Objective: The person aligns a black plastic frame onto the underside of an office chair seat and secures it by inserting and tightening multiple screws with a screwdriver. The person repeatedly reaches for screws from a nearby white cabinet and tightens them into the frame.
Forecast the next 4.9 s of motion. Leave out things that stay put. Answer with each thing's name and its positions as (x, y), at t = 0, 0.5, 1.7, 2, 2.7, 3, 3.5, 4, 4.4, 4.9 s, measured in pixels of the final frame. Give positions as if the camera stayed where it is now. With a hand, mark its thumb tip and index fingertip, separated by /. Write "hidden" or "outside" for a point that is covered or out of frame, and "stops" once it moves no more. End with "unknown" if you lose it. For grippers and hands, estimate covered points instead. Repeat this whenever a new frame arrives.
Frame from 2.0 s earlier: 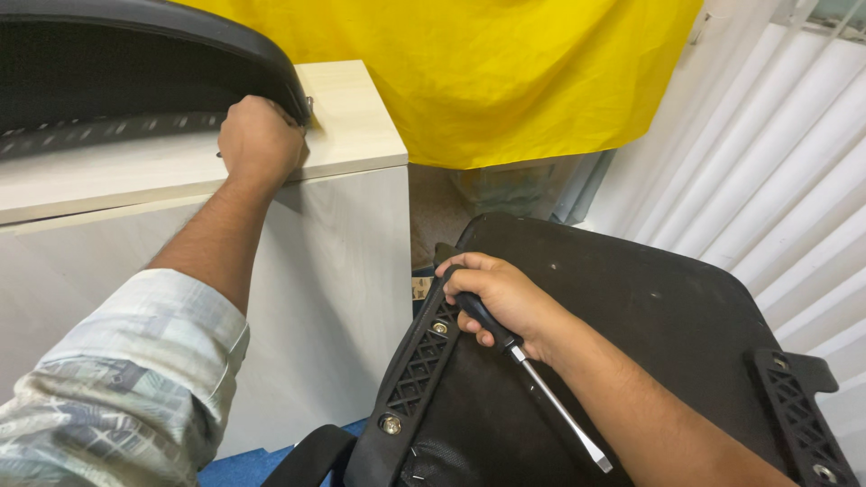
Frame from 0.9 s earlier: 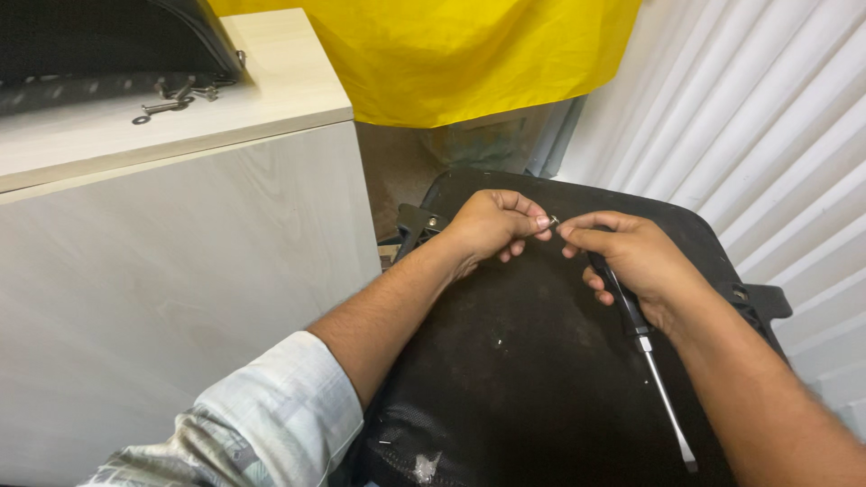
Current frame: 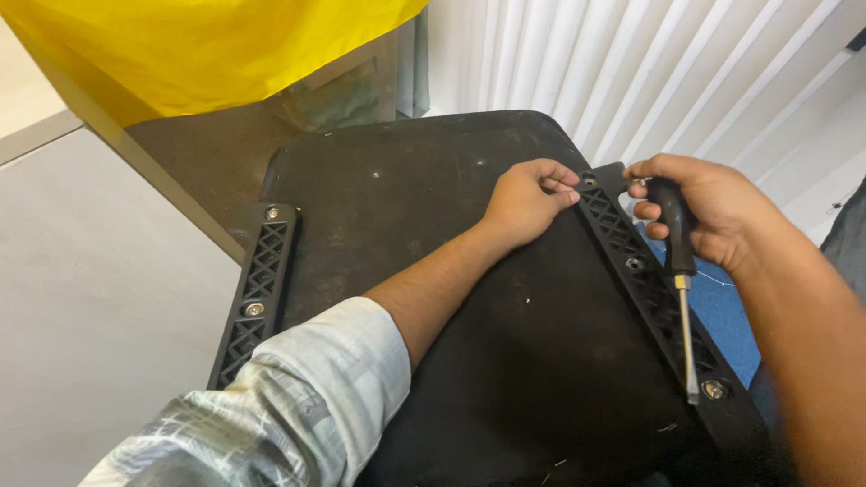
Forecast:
black-handled screwdriver: (681, 277) (711, 284) (714, 292) (709, 289) (711, 292) (712, 289) (707, 291) (701, 294) (695, 301) (694, 323)
small silver screw: (633, 180) (623, 194) (632, 209) hidden hidden hidden hidden hidden hidden hidden
black plastic lattice frame: (636, 268) (636, 262) (627, 272) (628, 272) (638, 278) (647, 295) (653, 305) (641, 282) (644, 284) (643, 295)
left hand: (574, 198)/(572, 183) (588, 176)/(579, 165) (566, 188)/(567, 187) (566, 186)/(565, 186) (574, 191)/(571, 187) (581, 191)/(576, 187) (582, 187)/(577, 173) (577, 188)/(579, 181) stops
right hand: (640, 168)/(630, 177) (630, 198)/(629, 204) (636, 214)/(647, 216) (636, 210)/(644, 208) (645, 212)/(654, 202) (654, 224)/(659, 224) (653, 230)/(655, 235) (638, 224)/(631, 214) (636, 233)/(641, 226) (651, 224)/(638, 251)

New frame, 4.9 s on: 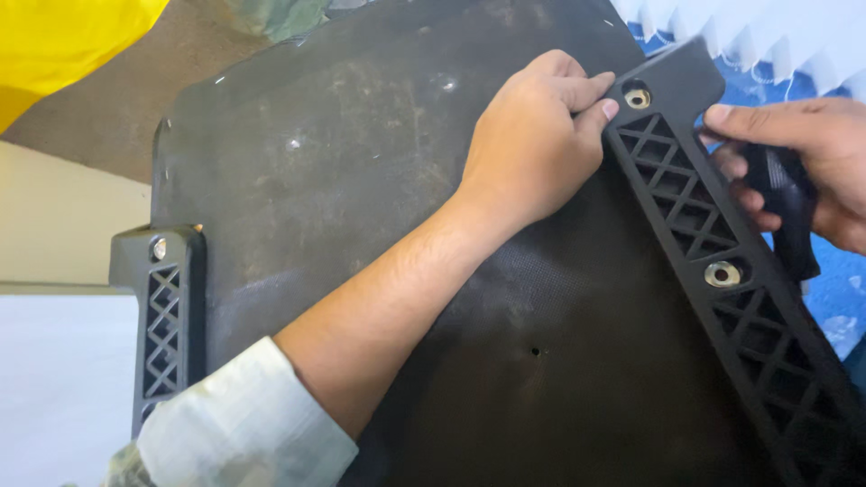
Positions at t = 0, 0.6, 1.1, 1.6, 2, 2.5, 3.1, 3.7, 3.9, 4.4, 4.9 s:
black-handled screwdriver: (798, 264) (755, 187) (763, 192) (734, 162) (765, 137) (813, 102) (794, 84) outside outside outside outside
small silver screw: hidden hidden hidden (631, 59) (618, 44) (608, 72) (608, 82) (607, 79) (612, 79) (619, 81) (622, 83)
black plastic lattice frame: (723, 275) (720, 263) (709, 255) (705, 237) stops
left hand: (609, 101)/(613, 77) (604, 93)/(604, 86) (599, 96)/(605, 79) (635, 76)/(616, 74) (609, 54)/(601, 36) (586, 64)/(593, 56) (591, 79)/(600, 70) (596, 93)/(604, 61) (598, 93)/(605, 63) (613, 94)/(608, 59) (613, 97)/(617, 64)
right hand: (733, 111)/(707, 154) (696, 123)/(684, 163) (744, 75)/(729, 51) (659, 52)/(648, 37) (647, 36)/(639, 40) (630, 57)/(618, 59) (615, 74)/(654, 43) outside unknown

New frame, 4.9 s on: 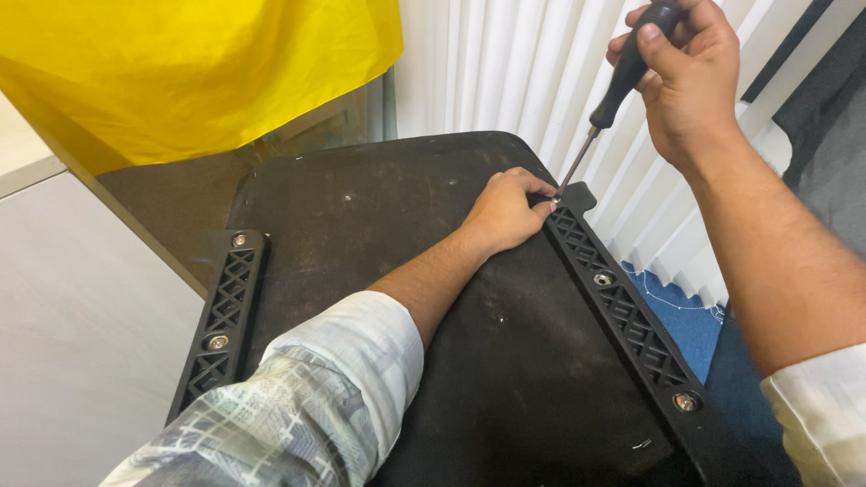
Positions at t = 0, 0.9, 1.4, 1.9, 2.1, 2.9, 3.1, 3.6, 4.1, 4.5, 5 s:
black-handled screwdriver: (599, 122) (585, 112) (582, 117) (588, 117) (594, 115) (578, 114) stops
right hand: (643, 33)/(652, 2) (583, 46)/outside (591, 49)/outside (579, 49)/(619, 33) (612, 26)/(613, 5) (563, 44)/(592, 40) (591, 26)/(615, 27) (579, 32)/(615, 32) (578, 39)/(609, 44) (572, 46)/(584, 32) (581, 43)/(580, 11)

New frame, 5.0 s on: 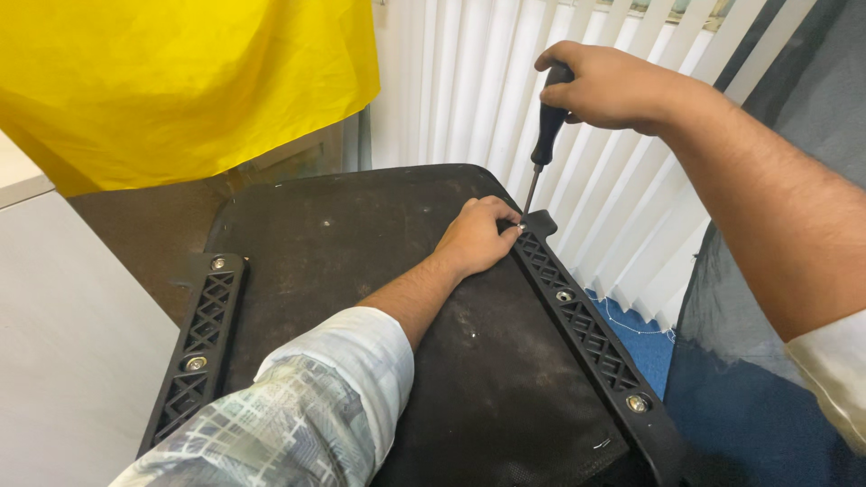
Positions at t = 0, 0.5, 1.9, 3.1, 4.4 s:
right hand: (540, 93)/(538, 67) (540, 110)/(557, 96) (534, 110)/(545, 90) (534, 123)/(527, 82) (540, 119)/(536, 85)

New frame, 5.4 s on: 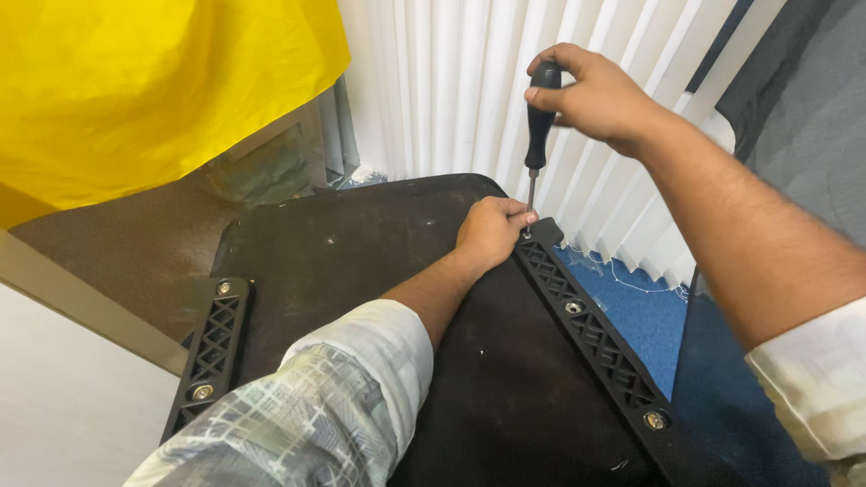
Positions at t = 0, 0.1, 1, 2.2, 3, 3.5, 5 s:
black-handled screwdriver: (536, 154) (535, 154) (539, 153) (534, 158) (519, 160) (541, 157) (525, 155)
right hand: (527, 97)/(526, 73) (534, 92)/(521, 64) (546, 100)/(537, 71) (540, 66)/(544, 91) (503, 77)/(507, 105) (556, 60)/(555, 96) (522, 98)/(508, 74)

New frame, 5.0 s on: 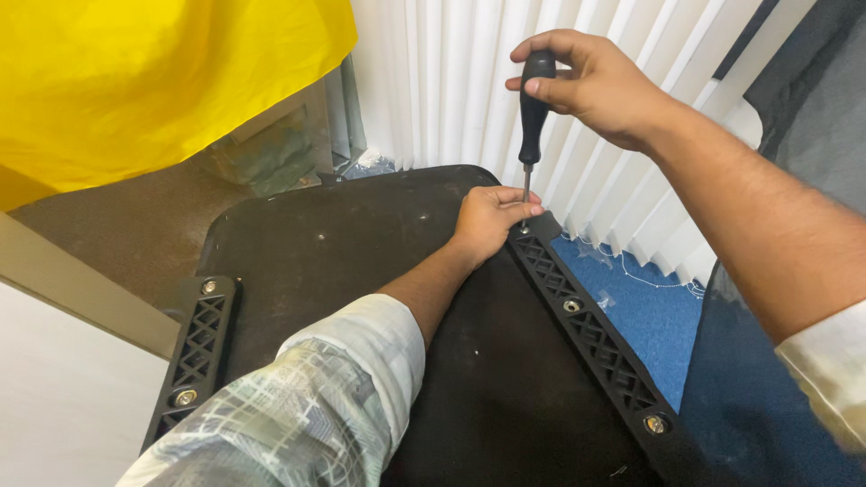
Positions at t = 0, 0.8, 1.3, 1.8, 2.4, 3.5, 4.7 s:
black-handled screwdriver: (530, 149) (531, 149) (532, 149) (534, 148) (533, 148) (537, 152) (396, 354)
small silver screw: (525, 231) (518, 230) (521, 230) (522, 229) (522, 227) (517, 230) (492, 243)
left hand: (537, 210)/(536, 204) (535, 205)/(539, 203) (538, 212)/(538, 206) (537, 211)/(536, 206) (537, 209)/(537, 205) (533, 210)/(535, 205) (186, 291)/(191, 287)
right hand: (528, 86)/(513, 59) (536, 95)/(521, 70) (538, 91)/(517, 64) (542, 92)/(523, 57) (541, 98)/(517, 66) (539, 100)/(551, 53) (279, 294)/(289, 292)

